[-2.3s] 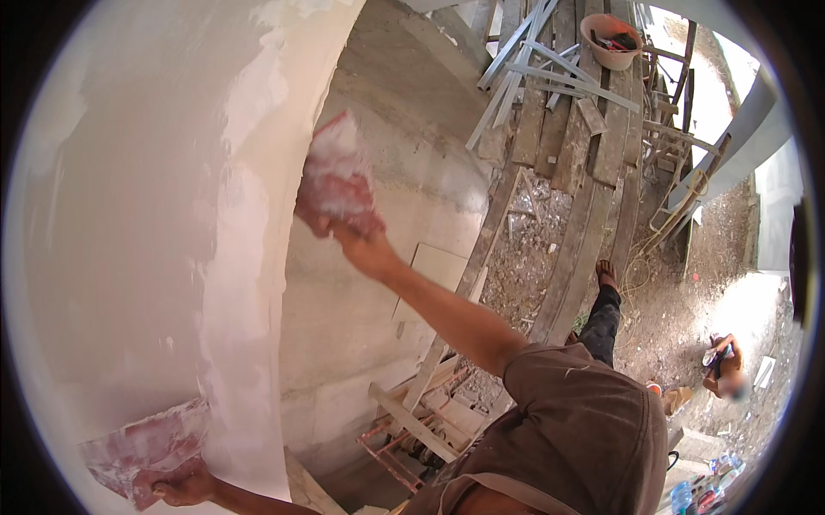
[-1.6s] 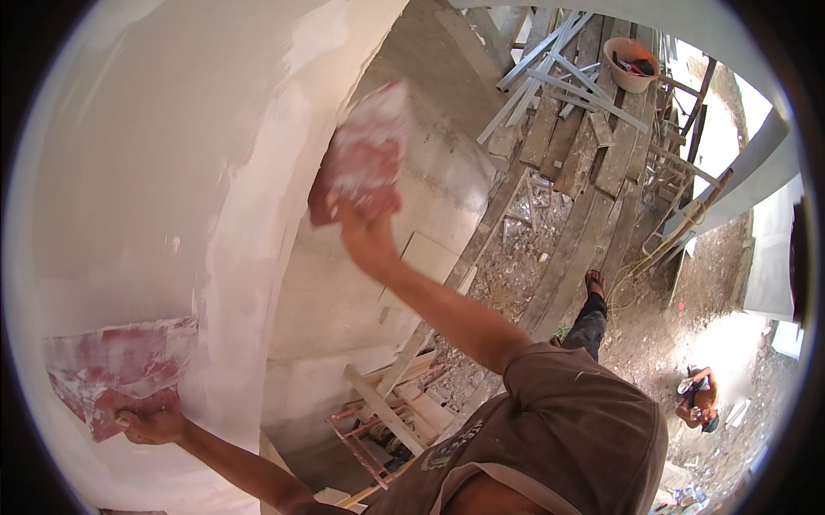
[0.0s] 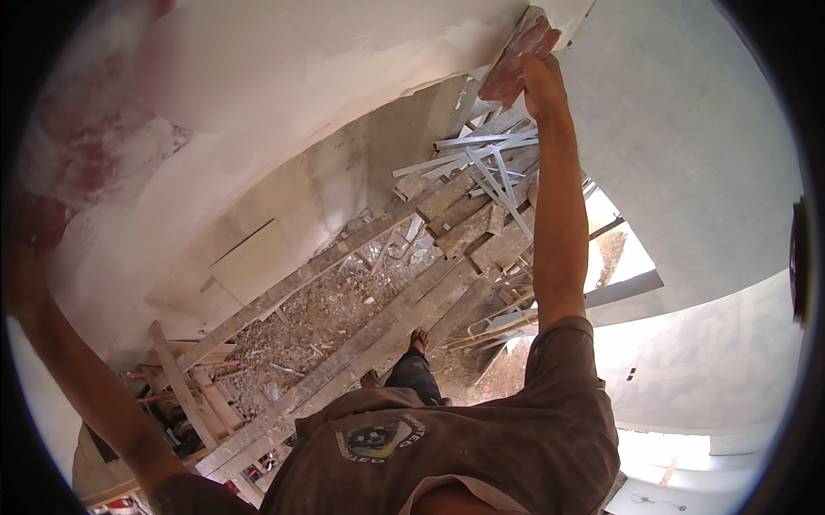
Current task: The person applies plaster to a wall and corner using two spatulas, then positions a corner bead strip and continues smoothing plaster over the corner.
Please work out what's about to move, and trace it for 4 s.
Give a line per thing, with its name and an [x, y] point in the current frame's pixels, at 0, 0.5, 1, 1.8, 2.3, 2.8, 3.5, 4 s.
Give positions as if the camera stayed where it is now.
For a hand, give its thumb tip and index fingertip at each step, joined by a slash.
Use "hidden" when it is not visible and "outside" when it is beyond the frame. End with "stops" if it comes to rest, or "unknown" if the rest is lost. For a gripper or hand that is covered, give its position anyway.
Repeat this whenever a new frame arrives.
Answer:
wide red plaster-covered spatula: hidden hidden [114, 97] [84, 92] hidden hidden hidden hidden
red spatula with white edge: [518, 59] [453, 76] [379, 55] [370, 50] [227, 173] [416, 147] [362, 127] [221, 234]
right hand: [518, 56]/[512, 50] [448, 65]/[442, 58] [370, 91]/[402, 42] [352, 125]/[395, 61] [214, 240]/[237, 153] [414, 167]/[422, 158] [326, 151]/[340, 134] [218, 274]/[218, 261]

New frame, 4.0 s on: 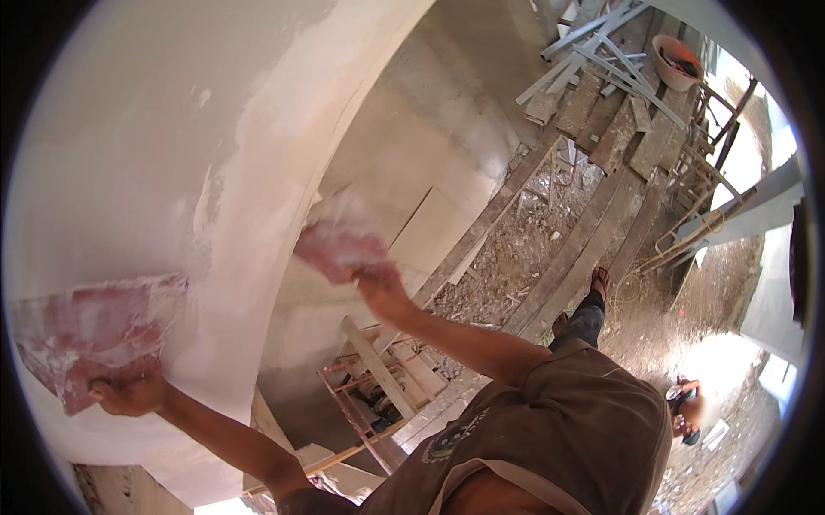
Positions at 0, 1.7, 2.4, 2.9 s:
wide red plaster-covered spatula: [98, 335] [132, 280] [126, 324] [126, 324]
red spatula with white edge: [340, 239] [245, 210] [279, 290] [294, 325]
left hand: [122, 349]/[91, 375] [94, 337]/[80, 314] [94, 380]/[77, 345] [97, 370]/[81, 353]
right hand: [350, 274]/[345, 264] [294, 269]/[264, 202] [290, 303]/[254, 257] [339, 341]/[295, 300]

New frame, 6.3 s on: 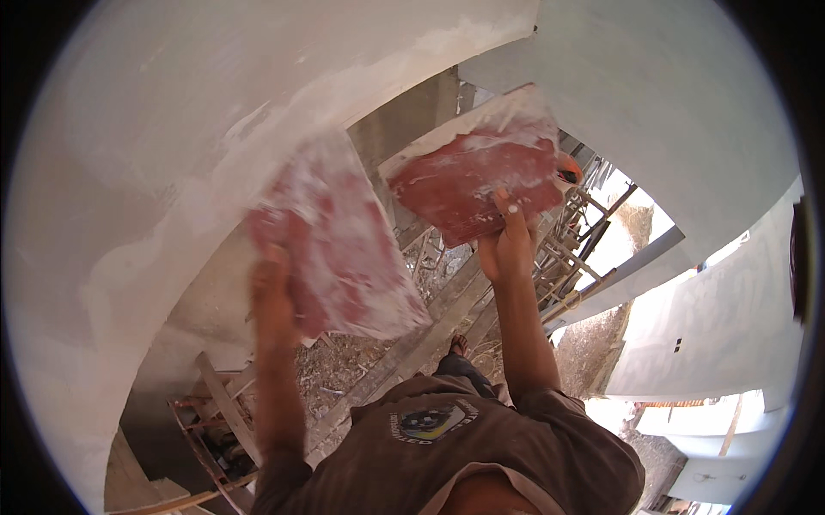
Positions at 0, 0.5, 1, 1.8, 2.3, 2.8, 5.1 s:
wide red plaster-covered spatula: [333, 245] [386, 246] [375, 266] [381, 333] [288, 332] [272, 327] hidden
red spatula with white edge: [477, 167] [430, 256] [412, 250] [369, 240] [367, 306] [369, 284] [285, 156]
left hand: [263, 246]/[275, 232] [372, 243]/[389, 227] [347, 271]/[358, 259] [356, 328]/[375, 307] [271, 340]/[282, 316] [286, 353]/[283, 342] unknown
right hand: [499, 196]/[504, 177] [445, 282]/[435, 267] [424, 275]/[410, 248] [380, 237]/[371, 231] [370, 290]/[366, 274] [391, 270]/[385, 260] [270, 202]/[287, 150]

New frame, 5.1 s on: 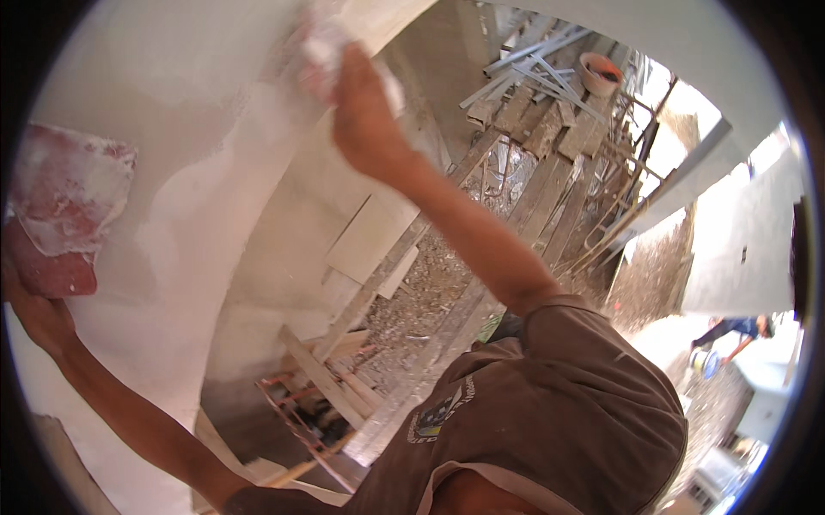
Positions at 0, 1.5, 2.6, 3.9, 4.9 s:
wide red plaster-covered spatula: hidden [53, 212] [40, 259] [44, 231] [71, 193]
red spatula with white edge: [342, 64] [402, 22] [412, 90] [351, 149] [274, 234]
right hand: [337, 110]/[342, 58] [381, 54]/[389, 15] [409, 105]/[417, 95] [312, 175]/[314, 168] [283, 246]/[276, 230]

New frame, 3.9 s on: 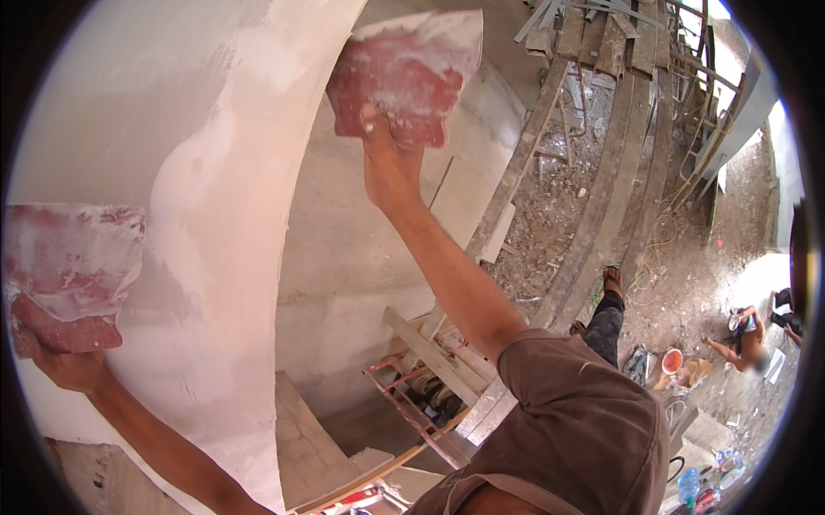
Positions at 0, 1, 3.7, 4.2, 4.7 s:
wide red plaster-covered spatula: [72, 270] [90, 225] hidden hidden [95, 273]
red spatula with white edge: [405, 80] [338, 203] [246, 178] [253, 231] [438, 208]
left hand: [68, 308]/[28, 318] [74, 274]/[36, 277] unknown
right hand: [365, 122]/[365, 113] [351, 216]/[340, 198] [99, 153]/[145, 121] [185, 215]/[133, 154] [493, 204]/[470, 187]

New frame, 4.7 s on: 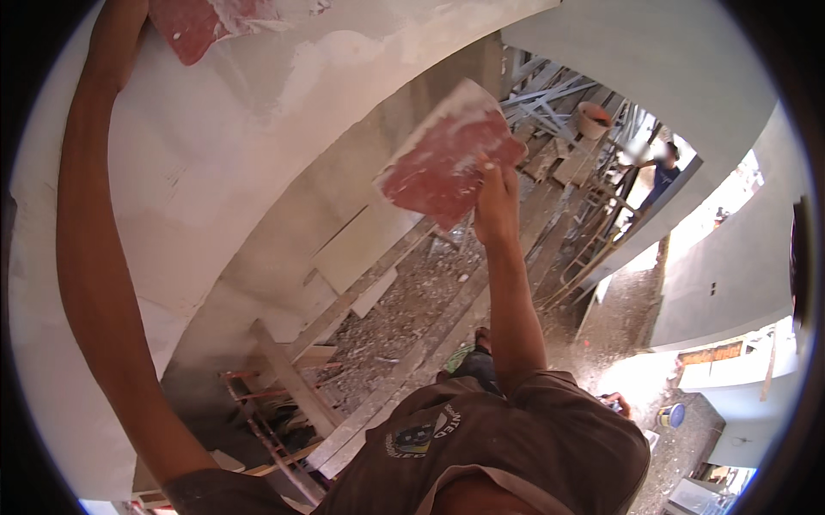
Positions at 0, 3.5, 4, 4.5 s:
red spatula with white edge: [449, 157] [276, 190] [396, 182] [476, 306]
right hand: [482, 161]/[469, 154] [246, 211]/[262, 159] [404, 204]/[400, 183] [492, 302]/[486, 300]

